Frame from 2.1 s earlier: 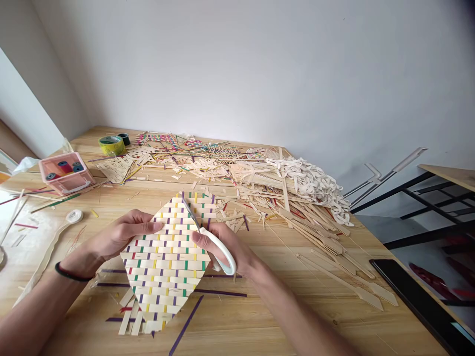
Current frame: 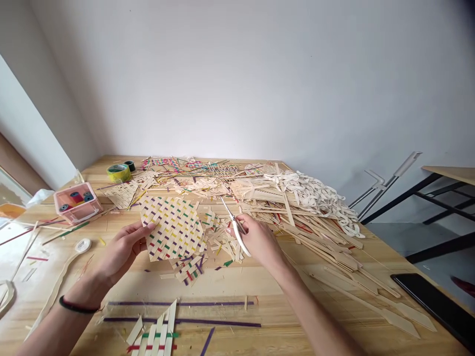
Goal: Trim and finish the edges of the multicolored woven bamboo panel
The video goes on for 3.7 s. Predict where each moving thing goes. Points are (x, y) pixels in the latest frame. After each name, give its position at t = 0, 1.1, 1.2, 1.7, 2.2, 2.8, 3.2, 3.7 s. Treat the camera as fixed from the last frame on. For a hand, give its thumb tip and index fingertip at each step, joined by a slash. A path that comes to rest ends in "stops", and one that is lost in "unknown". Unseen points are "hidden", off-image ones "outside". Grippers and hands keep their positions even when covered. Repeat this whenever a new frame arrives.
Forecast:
multicolored woven bamboo panel: (172, 227) (167, 214) (168, 215) (166, 230) stops
white fabric ribbon: (61, 277) (61, 277) (61, 277) (61, 277) (61, 277) (61, 277) (61, 277) outside
left hand: (158, 225)/(157, 230) (157, 224)/(153, 227) (155, 221)/(153, 224) (143, 214)/(146, 228) unknown
right hand: (229, 227)/(232, 226) (244, 222)/(238, 216) (260, 229)/(248, 221) outside outside outside (271, 273)/(266, 270) (195, 348)/(182, 339)

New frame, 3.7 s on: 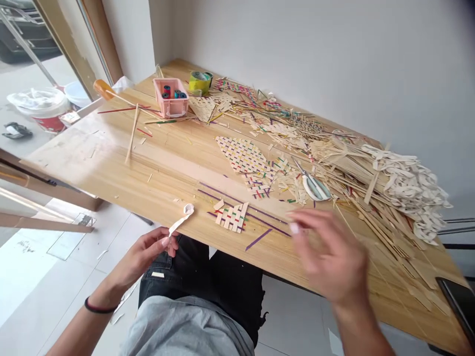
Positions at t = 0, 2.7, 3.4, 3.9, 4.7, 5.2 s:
white fabric ribbon: (172, 228) (143, 137) stops
woven offcut with wide loose strips: (232, 216) (232, 216) (232, 216) (232, 216) (230, 213) (267, 206)
small triangular woven offcut: (259, 185) (259, 185) (259, 185) (259, 185) (260, 189) (267, 176)
short purple bamboo strip: (258, 239) (258, 239) (258, 239) (258, 239) (281, 231) (302, 225)
left hand: (170, 238)/(177, 243) (126, 252)/(129, 252) (155, 247)/(151, 246) (227, 189)/(233, 163) (250, 162)/(254, 161) (236, 150)/(237, 158)
right hand: (291, 222)/(281, 214) (266, 264)/(258, 253) (217, 276)/(210, 275) (206, 283)/(206, 247) (209, 233)/(228, 197) unknown

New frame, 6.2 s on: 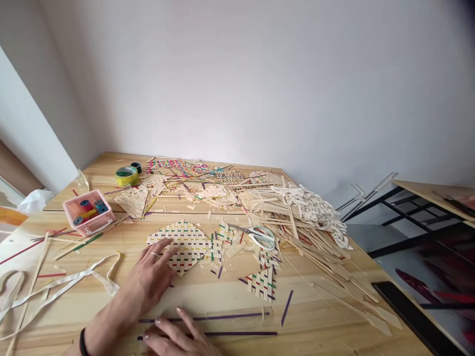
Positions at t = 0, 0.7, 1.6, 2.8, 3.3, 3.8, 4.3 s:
multicolored woven bamboo panel: (180, 245) (181, 246) (183, 247) (181, 245) (183, 252) (190, 263) (194, 274)
woven offcut with wide loose strips: (262, 284) (262, 284) (254, 275) (270, 277) stops
left hand: (170, 268)/(181, 249) (159, 255)/(163, 234) (162, 256)/(162, 234) (165, 253)/(162, 232) (169, 253)/(162, 230) (185, 274)/(178, 251) (181, 274)/(171, 283)
right hand: outside/(142, 355) outside/(179, 328) (238, 281)/(227, 266) (218, 240)/(214, 229) (228, 235)/(222, 229) (228, 236)/(224, 240) (226, 240)/(223, 243)

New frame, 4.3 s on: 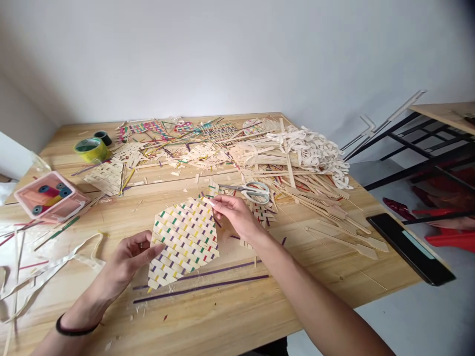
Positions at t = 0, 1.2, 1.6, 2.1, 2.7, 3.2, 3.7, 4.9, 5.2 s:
multicolored woven bamboo panel: (183, 240) (187, 242) (188, 241) (191, 254) (178, 286) (172, 278) (162, 275) stops
left hand: (163, 246)/(156, 255) (166, 248)/(163, 257) (168, 248)/(163, 257) (167, 255)/(174, 263) (170, 257)/(173, 265) (163, 247)/(161, 260) (155, 237)/(152, 249) stops
right hand: (209, 203)/(208, 207) (210, 202)/(213, 209) (212, 197)/(214, 210) (204, 210)/(206, 216) (185, 238)/(188, 243) (197, 223)/(203, 235) (227, 233)/(224, 230) (226, 239)/(223, 236) (228, 235)/(225, 241)

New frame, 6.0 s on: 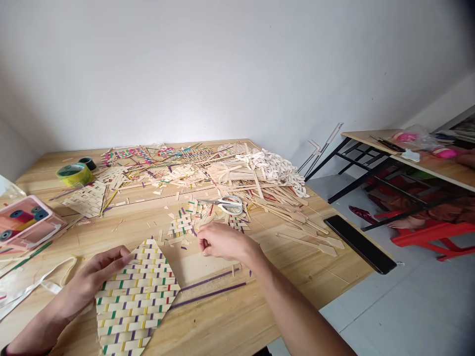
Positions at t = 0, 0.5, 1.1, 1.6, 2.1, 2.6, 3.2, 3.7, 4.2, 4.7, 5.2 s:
multicolored woven bamboo panel: (137, 298) (135, 306) (135, 303) (123, 312) (126, 307) (145, 287) (144, 276) (145, 277) (148, 272) (147, 273) (152, 268)
left hand: (132, 258)/(131, 269) (129, 260)/(128, 270) (130, 258)/(127, 272) (126, 272)/(115, 288) (130, 267)/(118, 282) (131, 251)/(125, 269) (124, 246)/(120, 263) (127, 245)/(124, 261) (124, 246)/(123, 259) (124, 245)/(122, 261) (124, 244)/(130, 251)
right hand: (206, 253)/(205, 255) (202, 214)/(196, 216) (194, 222)/(191, 226) (197, 216)/(192, 220) (204, 207)/(198, 209) (187, 218)/(184, 224) (171, 235)/(177, 251) (169, 244)/(174, 250) (170, 239)/(177, 248) (172, 241)/(177, 250) (174, 239)/(180, 245)

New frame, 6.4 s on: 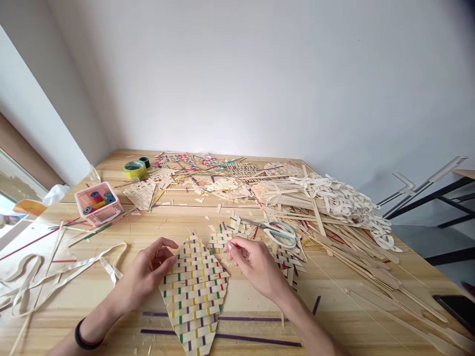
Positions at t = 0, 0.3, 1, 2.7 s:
red thread spool: (97, 199) (97, 199) (97, 199) (96, 189)
left hand: (178, 254)/(178, 251) (176, 255)/(177, 261) (164, 254)/(176, 254) (97, 180)/(96, 183)

